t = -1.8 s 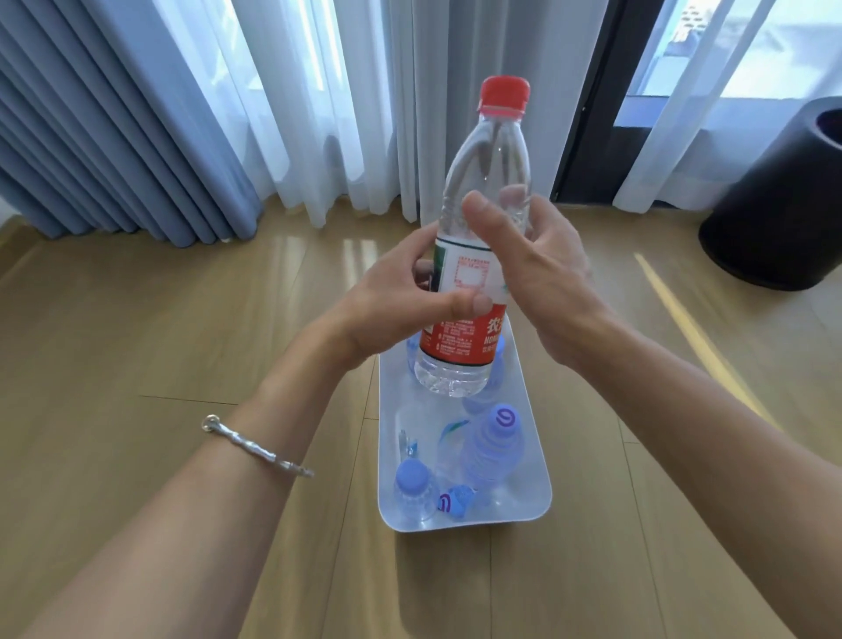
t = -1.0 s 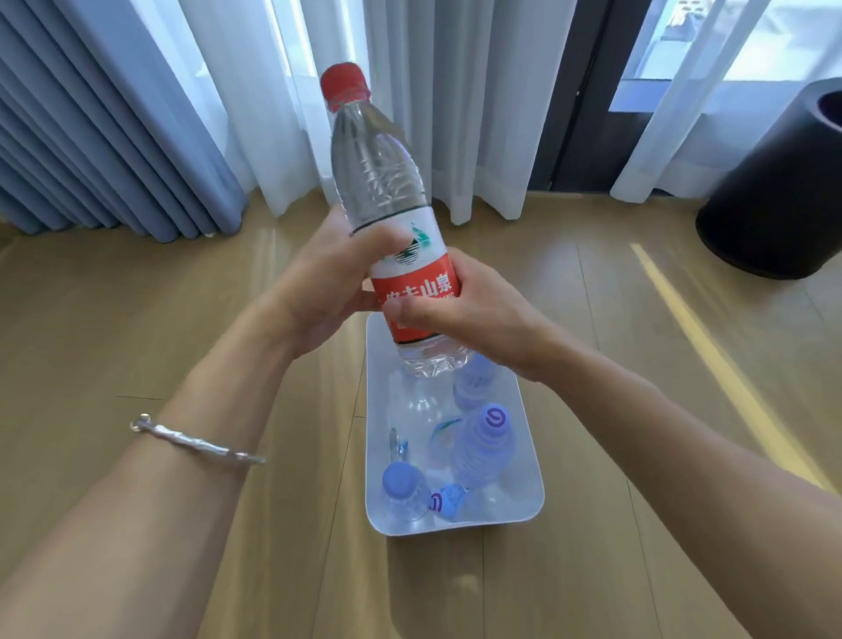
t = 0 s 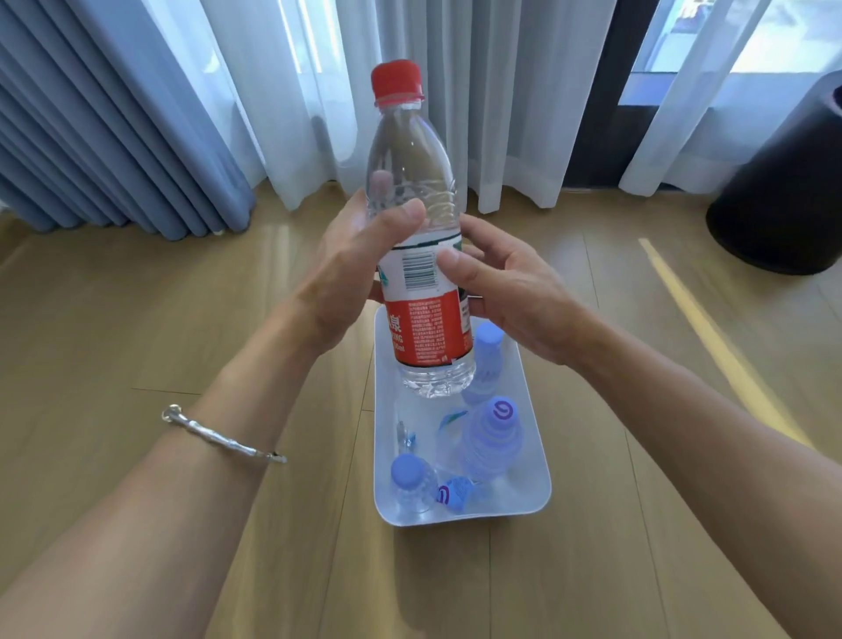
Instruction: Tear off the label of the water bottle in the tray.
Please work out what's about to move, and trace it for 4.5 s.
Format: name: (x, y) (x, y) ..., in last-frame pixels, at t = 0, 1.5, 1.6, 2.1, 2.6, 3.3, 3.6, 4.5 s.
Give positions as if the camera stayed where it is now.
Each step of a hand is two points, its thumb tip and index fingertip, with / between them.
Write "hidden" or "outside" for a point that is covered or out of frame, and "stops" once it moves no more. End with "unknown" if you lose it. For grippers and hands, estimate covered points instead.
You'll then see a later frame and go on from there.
red-capped clear water bottle: (420, 237) (453, 254) (454, 250) (466, 251) (467, 248) (495, 224) (503, 213) (491, 238)
red and white bottle label: (426, 298) (447, 315) (448, 310) (454, 308) (451, 303) (453, 272) (469, 265) (413, 293)
left hand: (431, 208)/(435, 197) (443, 276)/(437, 165) (444, 277)/(429, 173) (454, 250)/(428, 279) (420, 258)/(407, 286) (383, 249)/(375, 251) (397, 218)/(456, 278) (386, 272)/(391, 252)
right hand: (435, 257)/(417, 219) (433, 226)/(460, 213) (434, 222)/(459, 211) (455, 213)/(469, 215) (464, 212)/(476, 215) (536, 170)/(500, 196) (535, 158)/(516, 181) (526, 172)/(479, 204)

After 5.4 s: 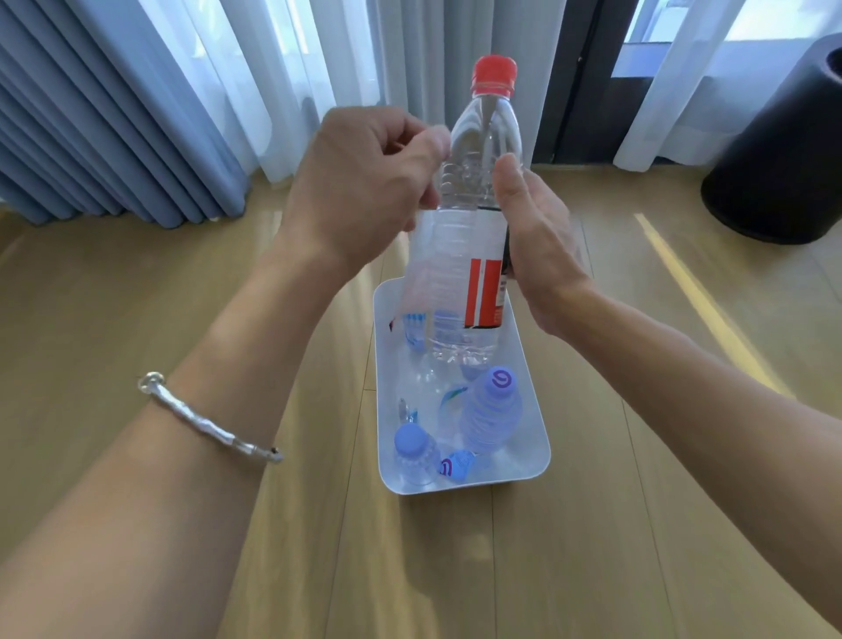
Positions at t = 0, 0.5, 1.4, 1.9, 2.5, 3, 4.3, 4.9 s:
red-capped clear water bottle: (475, 217) (477, 227) (420, 275) (422, 285) (352, 268) (276, 242) (410, 304) (416, 354)
red and white bottle label: (454, 270) (471, 278) (431, 336) (433, 346) (440, 319) (477, 341) (455, 379) (455, 379)
left hand: (441, 128)/(449, 170) (484, 189)/(453, 218) (452, 285)/(441, 262) (447, 298)/(459, 260) (394, 251)/(362, 250) (323, 212)/(281, 218) (466, 310)/(429, 286) (428, 337)/(427, 295)
right hand: (496, 154)/(470, 185) (495, 163)/(473, 182) (456, 270)/(449, 280) (445, 287)/(425, 286) (486, 280)/(481, 287) (521, 301)/(513, 308) (421, 310)/(424, 245) (401, 316)/(404, 296)

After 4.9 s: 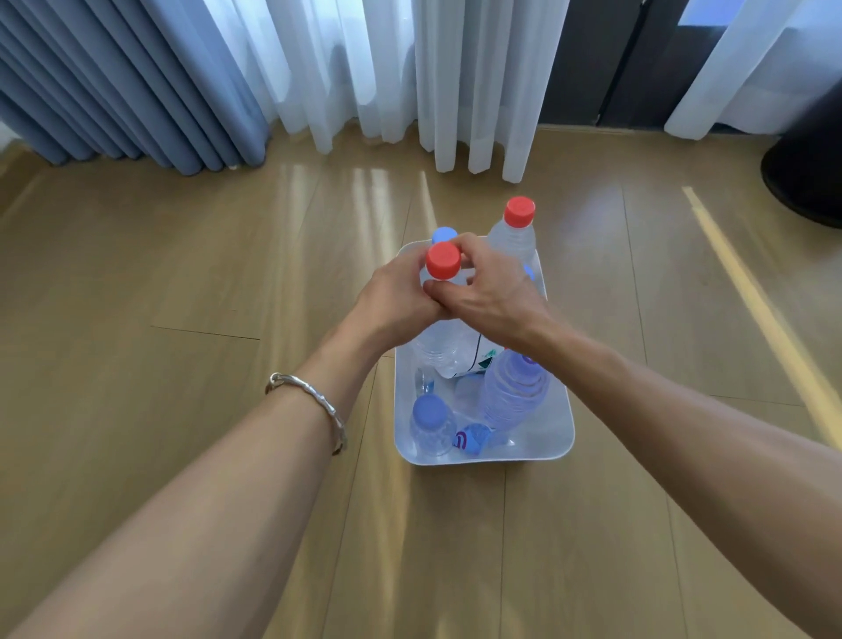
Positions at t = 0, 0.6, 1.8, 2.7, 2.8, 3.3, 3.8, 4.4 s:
blue-capped clear water bottle: (526, 279) (526, 279) (537, 224) (419, 138) (419, 147) (405, 144) (419, 135) (410, 145)
clear label with blue print: hidden hidden (514, 263) (436, 227) (441, 224) (449, 205) (449, 223) (443, 222)
left hand: (456, 304)/(458, 259) (458, 321)/(448, 283) (481, 247)/(461, 205) (435, 135)/(433, 104) (441, 137)/(435, 117) (445, 127)/(384, 121) (478, 124)/(399, 112) (454, 155)/(409, 109)
right hand: (430, 279)/(434, 258) (427, 304)/(431, 289) (545, 145)/(568, 145) (431, 261)/(443, 222) (433, 256)/(451, 220) (421, 216)/(467, 193) (447, 198)/(466, 215) (467, 220)/(479, 233)

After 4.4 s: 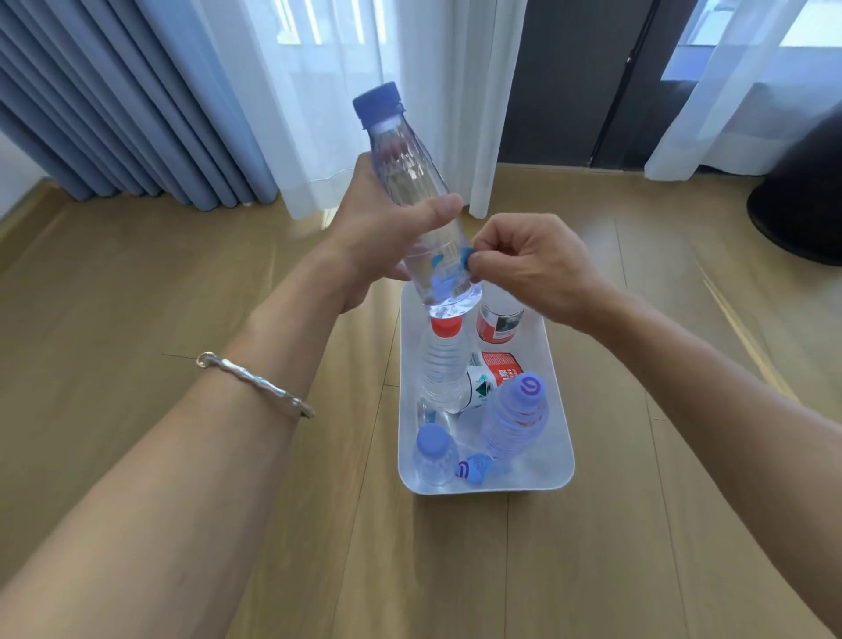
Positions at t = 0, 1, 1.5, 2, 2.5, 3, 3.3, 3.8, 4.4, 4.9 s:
blue-capped clear water bottle: (420, 204) (429, 200) (425, 211) (412, 220) (420, 221) (406, 223) (394, 238) (390, 214) (426, 227) (396, 213)
clear label with blue print: (447, 264) (458, 265) (457, 267) (434, 282) (477, 284) (456, 280) (433, 292) (438, 277) (482, 300) (516, 320)
left hand: (458, 205)/(416, 163) (474, 191)/(423, 149) (479, 207)/(419, 199) (461, 238)/(422, 200) (447, 238)/(441, 199) (428, 241)/(398, 184) (453, 211)/(377, 201) (431, 199)/(395, 175) (460, 244)/(453, 192) (429, 214)/(423, 182)
right hand: (470, 261)/(481, 273) (439, 276)/(464, 277) (434, 265)/(466, 285) (425, 289)/(448, 298) (487, 287)/(505, 271) (457, 279)/(475, 274) (441, 289)/(462, 290) (452, 274)/(482, 267) (509, 314)/(553, 272) (529, 321)/(521, 313)

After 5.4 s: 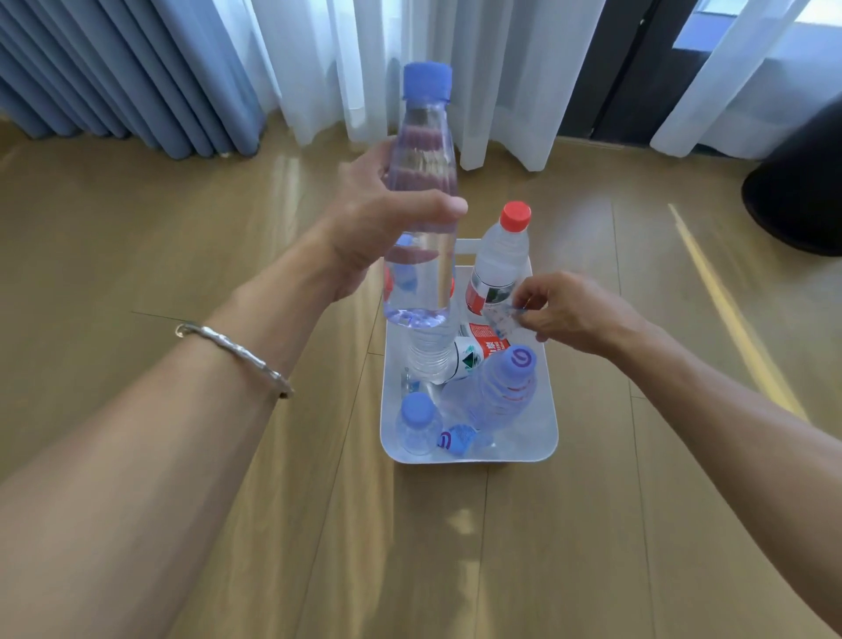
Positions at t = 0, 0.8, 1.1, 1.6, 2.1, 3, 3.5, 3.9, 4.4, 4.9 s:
blue-capped clear water bottle: (422, 200) (446, 229) (441, 230) (448, 231) (435, 232) (518, 278) (498, 329) stops
clear label with blue print: (505, 316) (516, 337) (510, 333) (517, 341) (524, 342) (540, 346) stops
red-capped water bottle with red label: (499, 262) (499, 262) (499, 262) (499, 262) (499, 262) (499, 262) (499, 262) (499, 262) (508, 252) (585, 85)
left hand: (462, 217)/(449, 165) (481, 249)/(473, 194) (478, 252)/(474, 194) (484, 253)/(479, 201) (476, 252)/(475, 192) (527, 279)/(510, 230) (468, 288)/(462, 272) (465, 288)/(456, 263) (478, 252)/(469, 222) (565, 171)/(520, 109)
right hand: (515, 313)/(515, 316) (517, 334)/(516, 312) (517, 336)/(525, 329) (526, 340)/(521, 336) (533, 354)/(534, 360) (511, 210)/(523, 213) (485, 308)/(490, 297) (498, 230)/(505, 213) (493, 224)/(507, 205) outside

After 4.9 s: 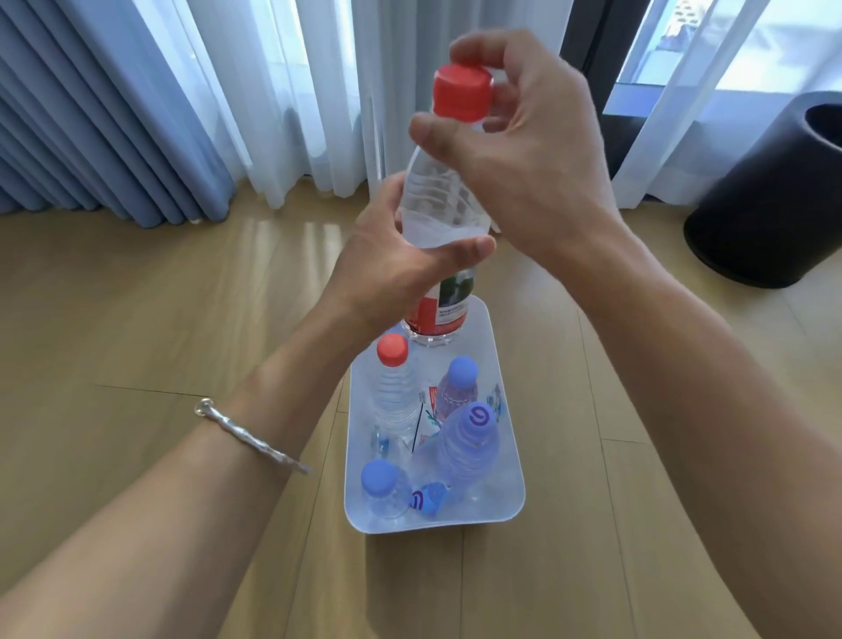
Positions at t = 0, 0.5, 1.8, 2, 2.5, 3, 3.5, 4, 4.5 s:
red-capped water bottle with red label: (445, 217) (388, 248) (403, 247) (418, 248) (423, 243) (430, 247) (476, 229) (464, 237) (477, 231)
left hand: (488, 248)/(447, 192) (434, 191)/(378, 208) (429, 169)/(414, 162) (445, 202)/(389, 152) (425, 261)/(438, 211) (433, 264)/(420, 197) (469, 235)/(439, 269) (406, 251)/(394, 274) (381, 264)/(370, 268)
right hand: (401, 114)/(448, 54) (360, 304)/(385, 251) (396, 290)/(394, 238) (420, 291)/(408, 231) (445, 222)/(418, 221) (415, 220)/(429, 219) (459, 181)/(476, 200) (457, 186)/(469, 206) (490, 161)/(465, 200)

